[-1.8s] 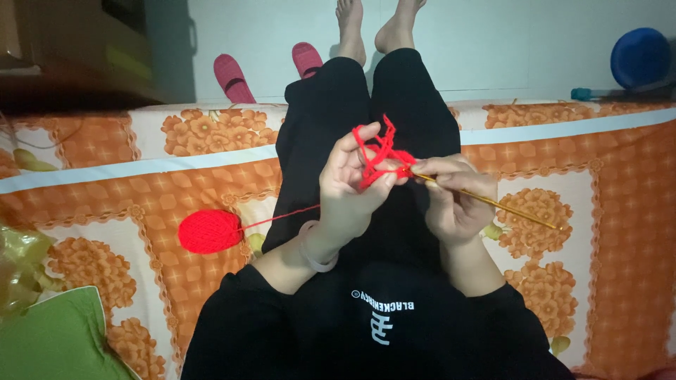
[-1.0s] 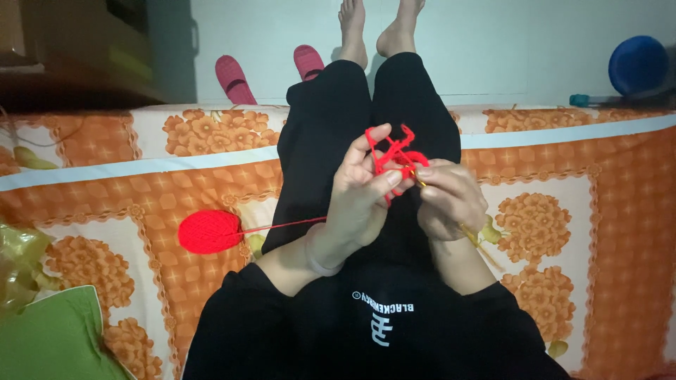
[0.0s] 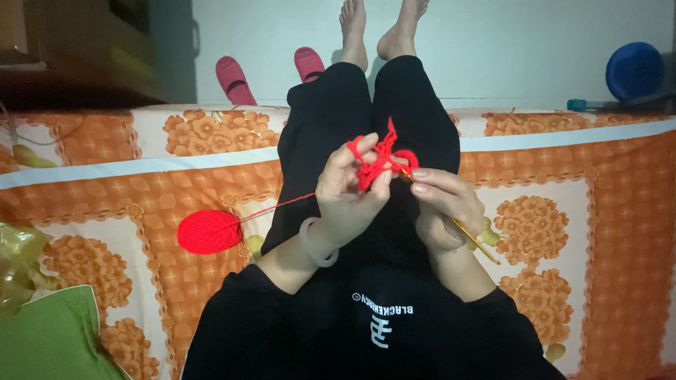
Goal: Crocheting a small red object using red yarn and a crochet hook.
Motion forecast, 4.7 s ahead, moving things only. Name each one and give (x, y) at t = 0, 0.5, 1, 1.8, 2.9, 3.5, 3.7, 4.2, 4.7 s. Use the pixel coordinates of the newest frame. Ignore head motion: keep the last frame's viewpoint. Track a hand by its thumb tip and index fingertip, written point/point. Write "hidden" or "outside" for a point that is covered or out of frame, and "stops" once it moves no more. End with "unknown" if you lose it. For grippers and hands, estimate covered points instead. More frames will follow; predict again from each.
gold crochet hook: (450, 215) (459, 201) (459, 181) (481, 176) (458, 165) (463, 190) (462, 180) (465, 192) (433, 162)
small red crochet piece: (387, 164) (387, 164) (392, 172) (409, 171) (396, 166) (403, 173) (405, 174) (404, 162) (403, 157)
left hand: (389, 173)/(368, 136) (389, 170)/(377, 125) (400, 178)/(388, 126) (377, 167)/(394, 137) (409, 168)/(386, 111) (414, 176)/(390, 130) (415, 177)/(394, 132) (410, 168)/(403, 153) (402, 159)/(402, 152)
right hand: (415, 184)/(407, 189) (426, 182)/(421, 187) (432, 180)/(431, 172) (448, 173)/(446, 176) (435, 163)/(433, 156) (434, 176)/(434, 167) (440, 172)/(436, 165) (424, 169)/(428, 165) (420, 155)/(416, 144)

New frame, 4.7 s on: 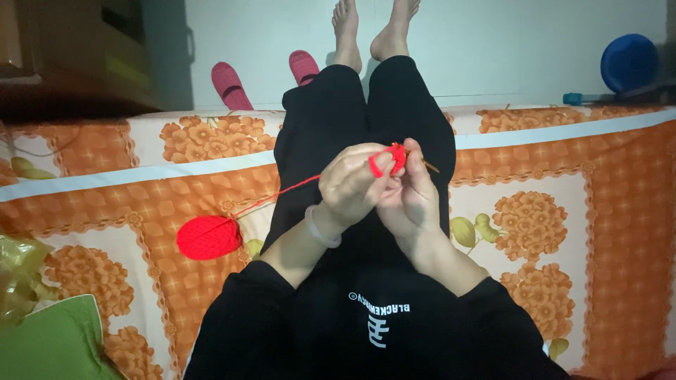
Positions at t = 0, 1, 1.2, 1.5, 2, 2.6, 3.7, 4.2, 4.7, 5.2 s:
gold crochet hook: (425, 163) (454, 182) (462, 186) (470, 180) (468, 173) (447, 179) (463, 160) (461, 155) (468, 161) (473, 187)
small red crochet piece: (394, 158) (383, 176) (381, 179) (378, 190) (375, 192) (388, 171) (386, 172) (385, 166) stops
left hand: (393, 161)/(391, 154) (393, 176)/(376, 121) (395, 180)/(381, 124) (389, 181)/(388, 128) (385, 184)/(412, 138) (404, 174)/(390, 132) (399, 180)/(378, 123) (383, 162)/(381, 122) (383, 162)/(380, 122) (385, 167)/(371, 125)
right hand: (412, 156)/(407, 145) (425, 175)/(425, 172) (429, 175)/(428, 176) (439, 174)/(432, 179) (446, 174)/(439, 179) (424, 174)/(424, 168) (440, 159)/(435, 159) (439, 158)/(433, 155) (439, 160)/(434, 159) (425, 172)/(422, 172)

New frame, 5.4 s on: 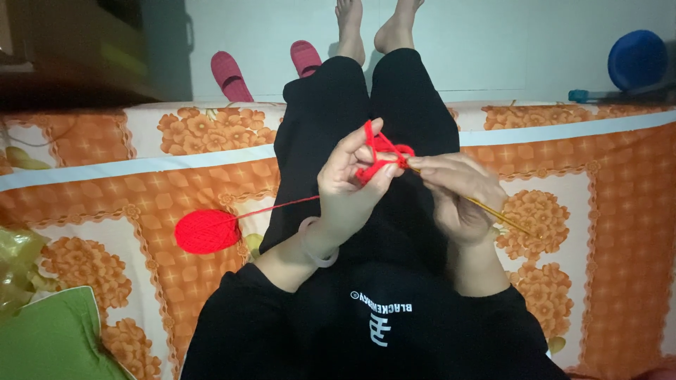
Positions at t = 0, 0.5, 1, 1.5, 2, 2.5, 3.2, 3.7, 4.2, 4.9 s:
gold crochet hook: (471, 201) (471, 191) (461, 147) (472, 149) (479, 177) (478, 165) (482, 168) (471, 208) (457, 210) (474, 166)
left hand: (391, 167)/(372, 122) (386, 161)/(376, 119) (384, 155)/(378, 114) (384, 153)/(378, 114) (390, 165)/(372, 118) (384, 159)/(377, 119) (385, 159)/(380, 117) (390, 167)/(373, 122) (392, 170)/(373, 123) (386, 161)/(384, 122)
right hand: (418, 174)/(416, 176) (428, 169)/(423, 171) (440, 148)/(434, 144) (440, 149)/(437, 147) (428, 164)/(428, 163) (435, 161)/(432, 162) (439, 160)/(439, 162) (418, 175)/(417, 177) (417, 183)/(411, 188) (442, 161)/(440, 162)

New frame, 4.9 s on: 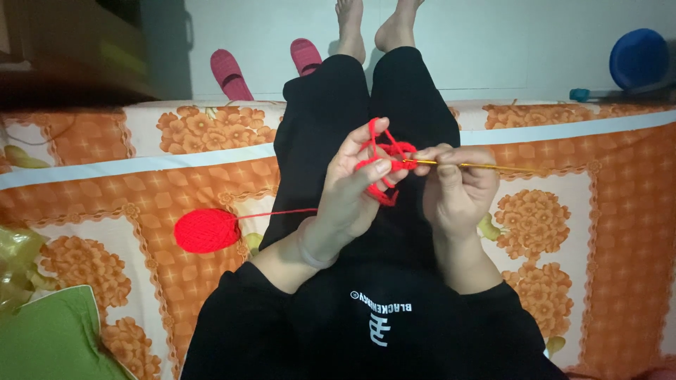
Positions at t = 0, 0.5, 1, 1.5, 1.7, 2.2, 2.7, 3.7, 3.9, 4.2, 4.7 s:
gold crochet hook: (475, 166) (484, 169) (486, 185) (453, 215) (444, 214) (421, 203) (438, 208) (444, 168) (447, 168) (453, 163) (500, 153)
small red crochet piece: (392, 165) (390, 165) (391, 161) (391, 163) (394, 164) (394, 157) (386, 156) (392, 165) (394, 166) (396, 168) (428, 182)
left hand: (387, 161)/(385, 121) (388, 162)/(384, 123) (390, 164)/(382, 123) (390, 165)/(371, 122) (390, 163)/(375, 122) (393, 159)/(370, 112) (389, 163)/(372, 131) (396, 167)/(380, 126) (399, 169)/(383, 128) (399, 170)/(388, 128) (399, 183)/(402, 173)
right hand: (443, 160)/(440, 161) (440, 164)/(440, 165) (432, 170)/(430, 172) (419, 187)/(406, 187) (401, 183)/(406, 189) (393, 171)/(392, 174) (402, 178)/(397, 179) (418, 164)/(416, 155) (422, 162)/(419, 155) (427, 159)/(422, 155) (474, 157)/(469, 159)

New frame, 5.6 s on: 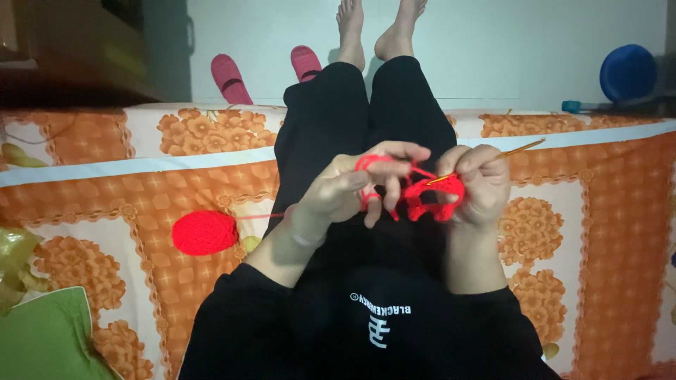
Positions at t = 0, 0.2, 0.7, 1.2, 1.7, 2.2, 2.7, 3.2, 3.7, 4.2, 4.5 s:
gold crochet hook: (486, 160) (474, 160) (464, 167) (455, 178) (456, 180) (456, 181) (448, 184) (443, 182) (430, 164) (442, 167) (448, 171)
small red crochet piece: (432, 197) (421, 195) (406, 177) (397, 169) (402, 169) (398, 171) (394, 168) (390, 166) (394, 162) (389, 171) (388, 169)
left hand: (368, 176)/(408, 170) (397, 182)/(396, 123) (411, 175)/(382, 111) (401, 170)/(370, 116) (407, 174)/(379, 120) (405, 173)/(382, 118) (395, 169)/(384, 147) (395, 165)/(377, 143) (396, 158)/(369, 126) (397, 165)/(356, 97) (398, 168)/(358, 98)
right hand: (466, 166)/(466, 168) (450, 164)/(449, 167) (433, 164)/(432, 163) (426, 169)/(427, 164) (437, 170)/(434, 167) (434, 172)/(431, 170) (421, 171)/(422, 164) (422, 167)/(421, 156) (421, 159)/(416, 147) (423, 162)/(422, 151) (425, 166)/(423, 158)

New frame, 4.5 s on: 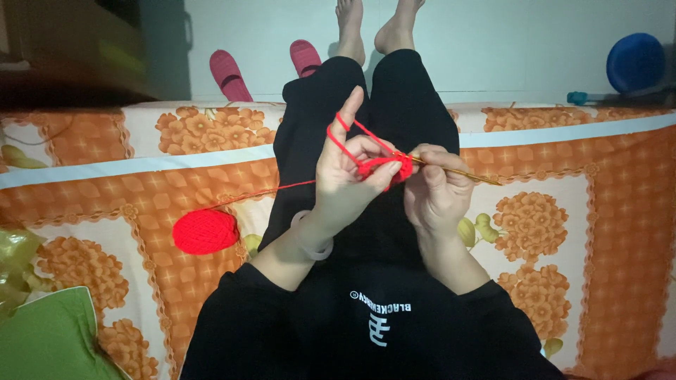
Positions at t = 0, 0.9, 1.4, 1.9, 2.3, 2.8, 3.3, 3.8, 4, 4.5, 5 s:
gold crochet hook: (450, 170) (480, 182) (461, 156) (450, 174) (462, 177) (463, 163) (466, 155) (470, 155) (477, 158) (480, 185) (444, 207)
small red crochet piece: (389, 169) (387, 177) (388, 176) (398, 180) (399, 177) (396, 169) (390, 165) (387, 164) (385, 164) (388, 161) (392, 164)
left hand: (398, 168)/(357, 96) (395, 179)/(385, 111) (399, 176)/(397, 128) (409, 178)/(392, 130) (411, 177)/(398, 138) (406, 171)/(393, 126) (394, 164)/(391, 127) (385, 157)/(386, 127) stops
right hand: (427, 165)/(425, 157) (451, 174)/(441, 179) (447, 162)/(441, 164) (430, 171)/(429, 162) (438, 169)/(438, 166) (446, 162)/(439, 158) (447, 154)/(440, 150) (450, 153)/(439, 152) (449, 154)/(439, 154) (437, 165)/(430, 168) (415, 185)/(406, 188)

